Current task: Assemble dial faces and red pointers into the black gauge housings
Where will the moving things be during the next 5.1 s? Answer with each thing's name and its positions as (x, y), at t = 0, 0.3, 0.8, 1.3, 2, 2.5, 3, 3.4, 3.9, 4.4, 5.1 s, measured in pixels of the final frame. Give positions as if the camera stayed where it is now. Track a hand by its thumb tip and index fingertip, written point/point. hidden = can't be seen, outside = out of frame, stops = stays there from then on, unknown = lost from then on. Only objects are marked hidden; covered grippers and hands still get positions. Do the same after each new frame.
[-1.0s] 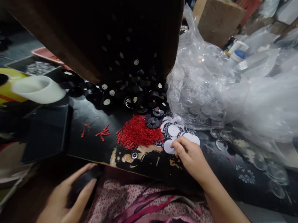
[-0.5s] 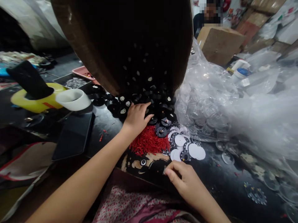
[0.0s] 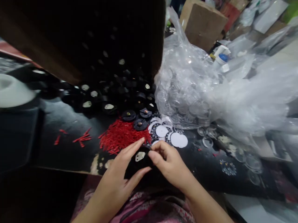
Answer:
black gauge housing: (140, 159) (147, 165) (147, 157) (145, 158) (147, 162) (152, 157) (153, 160) (143, 167) (119, 148) (134, 156) (146, 153)
black dial face with white back: (179, 140) (179, 140) (179, 139) (178, 143) (161, 153) (153, 159) (154, 162) (144, 168) (118, 148) (134, 157) (146, 153)
left hand: (146, 165)/(145, 141) (149, 165)/(148, 152) (140, 152)/(148, 149) (139, 152)/(147, 150) (137, 153)/(147, 150) (149, 158)/(152, 148) (153, 159)/(156, 151) (143, 168)/(144, 156) (120, 148)/(124, 142) (134, 155)/(139, 149) (146, 156)/(147, 146)
right hand: (148, 153)/(151, 154) (162, 156)/(161, 153) (178, 142)/(179, 133) (181, 137)/(182, 142) (165, 151)/(163, 145) (157, 154)/(156, 154) (158, 155)/(158, 153) (152, 164)/(146, 158) (145, 147)/(147, 149) (152, 156)/(154, 158) (152, 157)/(153, 162)

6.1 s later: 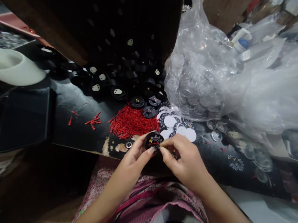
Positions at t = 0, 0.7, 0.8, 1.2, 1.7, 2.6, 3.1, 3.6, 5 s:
black gauge housing: (154, 142) (161, 142) (159, 140) (162, 140) (161, 141) (165, 150) (92, 181) hidden hidden
black dial face with white back: (155, 142) (162, 143) (161, 141) (163, 141) (162, 141) hidden hidden hidden hidden
red pointer: (155, 144) (162, 143) (161, 141) (163, 141) (162, 141) hidden hidden hidden hidden
clear round gauge cover: hidden hidden hidden hidden (164, 141) (164, 151) (93, 180) hidden hidden
black gauge housing: (118, 93) (118, 93) (118, 93) (118, 93) (118, 93) (118, 93) (118, 93) (118, 93) (161, 141)
left hand: (155, 146)/(156, 134) (157, 144)/(157, 134) (156, 143)/(156, 132) (156, 139)/(159, 132) (154, 136)/(162, 134) (167, 153)/(169, 140) (95, 185)/(100, 173) (119, 95)/(111, 87) (159, 141)/(160, 131)
right hand: (162, 148)/(161, 151) (173, 132)/(171, 134) (188, 117)/(183, 114) (192, 109)/(190, 100) (174, 136)/(166, 128) (170, 130)/(170, 145) (169, 172)/(152, 180) unknown

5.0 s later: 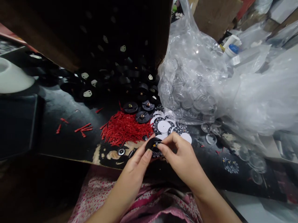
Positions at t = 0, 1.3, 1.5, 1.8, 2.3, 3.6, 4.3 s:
black gauge housing: (154, 147) (155, 152) (152, 157) (124, 150) (131, 143) (147, 144) (151, 148)
black dial face with white back: (156, 149) (156, 153) (153, 159) (126, 151) (134, 143) (149, 144) (152, 149)
left hand: (152, 147)/(154, 137) (158, 155)/(159, 143) (153, 160)/(157, 148) (131, 152)/(131, 142) (132, 143)/(134, 136) (150, 147)/(149, 137) (151, 151)/(152, 142)
right hand: (160, 145)/(163, 148) (163, 151)/(165, 148) (163, 159)/(159, 152) (154, 143)/(152, 143) (154, 135)/(156, 138) (154, 149)/(154, 155) (156, 153)/(158, 161)

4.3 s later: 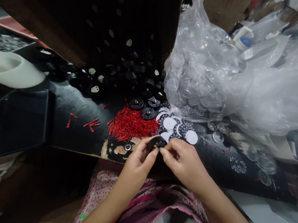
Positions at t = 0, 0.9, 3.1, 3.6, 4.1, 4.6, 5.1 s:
black gauge housing: (157, 145) (161, 138) hidden hidden hidden hidden hidden
black dial face with white back: (158, 146) (162, 139) hidden hidden hidden hidden hidden
red pointer: (159, 147) (162, 139) hidden hidden hidden hidden hidden
left hand: (157, 148)/(158, 139) (157, 140)/(158, 130) (142, 17)/(139, 16) (147, 35)/(145, 32) (140, 46)/(138, 41) (79, 103)/(76, 91) (132, 144)/(134, 127)
right hand: (162, 150)/(165, 158) (182, 113)/(185, 107) unknown

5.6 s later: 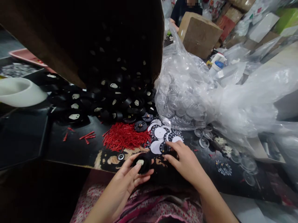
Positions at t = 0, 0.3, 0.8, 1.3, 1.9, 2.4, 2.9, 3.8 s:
black gauge housing: (142, 163) (141, 162) (145, 155) (148, 157) (146, 167) (126, 157) (133, 156) (143, 154)
black dial face with white back: (165, 149) (166, 147) (160, 153) (149, 159) (147, 168) (127, 157) (134, 156) (144, 154)
left hand: (143, 161)/(145, 154) (135, 156)/(143, 153) (139, 153)/(145, 148) (146, 157)/(150, 148) (148, 167)/(150, 156) (127, 156)/(129, 150) (132, 155)/(134, 148) (143, 160)/(143, 152)
right hand: (164, 156)/(162, 145) (167, 150)/(164, 144) (161, 148)/(159, 147) (154, 153)/(155, 155) (154, 166)/(150, 160) (146, 145)/(147, 145) (146, 154)/(148, 156) (148, 159)/(151, 166)

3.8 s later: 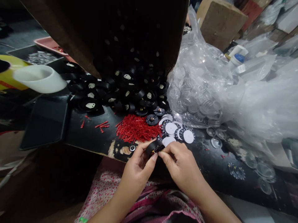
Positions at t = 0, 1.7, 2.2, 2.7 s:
right hand: (161, 153)/(163, 160) (173, 149)/(171, 137) unknown

